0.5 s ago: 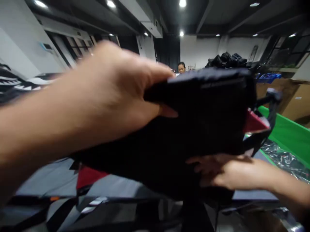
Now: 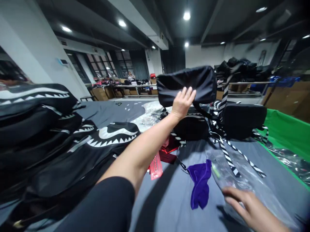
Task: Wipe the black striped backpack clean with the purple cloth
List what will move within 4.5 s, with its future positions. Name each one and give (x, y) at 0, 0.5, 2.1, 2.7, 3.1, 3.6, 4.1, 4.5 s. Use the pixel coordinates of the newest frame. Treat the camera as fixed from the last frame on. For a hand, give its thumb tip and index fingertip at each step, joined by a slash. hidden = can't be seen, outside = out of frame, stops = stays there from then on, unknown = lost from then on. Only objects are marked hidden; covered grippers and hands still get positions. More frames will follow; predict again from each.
black backpack with striped straps: (187, 87) (184, 112) stops
black backpack with striped straps: (90, 164) (91, 159) outside outside outside outside outside outside
left hand: (188, 101)/(195, 93) (117, 157)/(105, 149) unknown
right hand: (224, 195)/(218, 192) (204, 214)/(200, 203) outside outside outside outside outside outside

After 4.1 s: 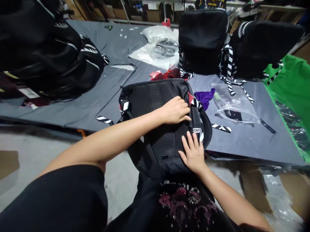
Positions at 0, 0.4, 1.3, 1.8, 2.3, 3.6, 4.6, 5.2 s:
black backpack with striped straps: (162, 129) (161, 126) (159, 121) (155, 128) (154, 125) (151, 119) (152, 116) (152, 114)
purple cloth: (204, 98) (204, 98) (213, 98) (191, 113) (228, 129) (189, 124) (192, 127) (191, 126)
left hand: (193, 123)/(185, 115) (179, 102)/(171, 98) (181, 111)/(177, 110) (178, 113)/(179, 115) (178, 114)/(178, 117) (178, 115)/(178, 118) (182, 116)/(179, 117) (180, 116)/(179, 117)
right hand: (180, 151)/(182, 137) (182, 148)/(181, 136) (218, 86)/(219, 90) (193, 115)/(193, 114) (208, 133)/(209, 129) (184, 117)/(196, 98) (185, 121)/(193, 104) unknown

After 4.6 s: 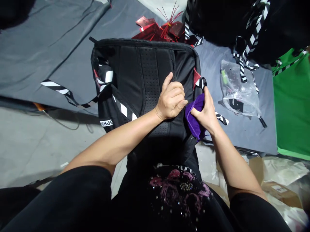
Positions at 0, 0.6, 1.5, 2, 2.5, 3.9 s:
black backpack with striped straps: (146, 97) (147, 94) (146, 92) (147, 93) (145, 90) (145, 88)
purple cloth: (195, 116) (196, 116) (196, 115) (197, 111) (195, 103) (192, 112)

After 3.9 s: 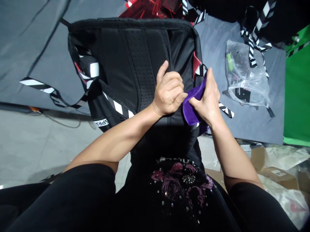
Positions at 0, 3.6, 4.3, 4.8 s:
black backpack with striped straps: (138, 81) (191, 146) (189, 139) (186, 138)
purple cloth: (195, 105) (223, 135) (235, 121) (223, 118)
left hand: (188, 96)/(182, 96) (187, 105)/(219, 64) (189, 103)/(214, 68) (191, 101)/(211, 64)
right hand: (188, 98)/(207, 70) (204, 128)/(197, 115) (223, 109)/(212, 99) unknown

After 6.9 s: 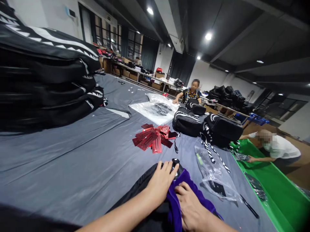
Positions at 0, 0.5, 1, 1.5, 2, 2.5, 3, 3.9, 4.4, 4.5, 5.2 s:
black backpack with striped straps: (155, 209) (158, 209) (160, 205) (160, 209) (163, 217) (161, 221) (160, 217) (159, 215) (156, 219) (158, 216) outside
purple cloth: (186, 197) (189, 202) (184, 200) (185, 202) (184, 205) (184, 207) (184, 205) (184, 203) (183, 204) (185, 202) (186, 200)
left hand: (171, 185)/(180, 165) (170, 185)/(180, 166) (168, 185)/(179, 167) (166, 185)/(178, 167) (166, 181)/(178, 167) (167, 179)/(177, 167) (168, 182)/(177, 168) (168, 183)/(176, 168) (168, 182)/(176, 168) (168, 182)/(176, 168) (153, 198)/(171, 164)
right hand: (173, 215)/(176, 213) (172, 214)/(176, 211) (171, 218)/(176, 212) (169, 216)/(174, 212) (170, 216)/(174, 211) (171, 220)/(174, 214) (173, 216)/(175, 210) (172, 214)/(174, 209) (172, 214)/(173, 210) (173, 213)/(173, 208) (179, 214)/(171, 206)

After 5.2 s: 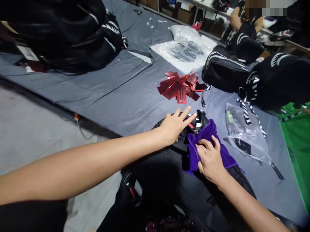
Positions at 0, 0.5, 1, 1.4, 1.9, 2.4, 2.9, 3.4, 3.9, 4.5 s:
black backpack with striped straps: (186, 174) (186, 178) (185, 178) (183, 173) (180, 173) (177, 168) (174, 168) (177, 164) stops
purple cloth: (207, 148) (206, 147) (207, 146) (201, 140) (199, 142) (210, 137) (197, 133) (189, 132) stops
left hand: (176, 138)/(196, 114) (175, 137)/(193, 114) (173, 129)/(187, 109) (172, 125)/(188, 109) (172, 122)/(186, 109) (169, 125)/(186, 109) (173, 124)/(186, 109) (172, 124)/(178, 118) stops
right hand: (198, 155)/(192, 147) (198, 154)/(192, 148) (198, 154)/(192, 148) (186, 147)/(181, 144) (180, 146)/(179, 144) (213, 136)/(211, 134) (198, 133)/(200, 124) (184, 135)/(184, 109) stops

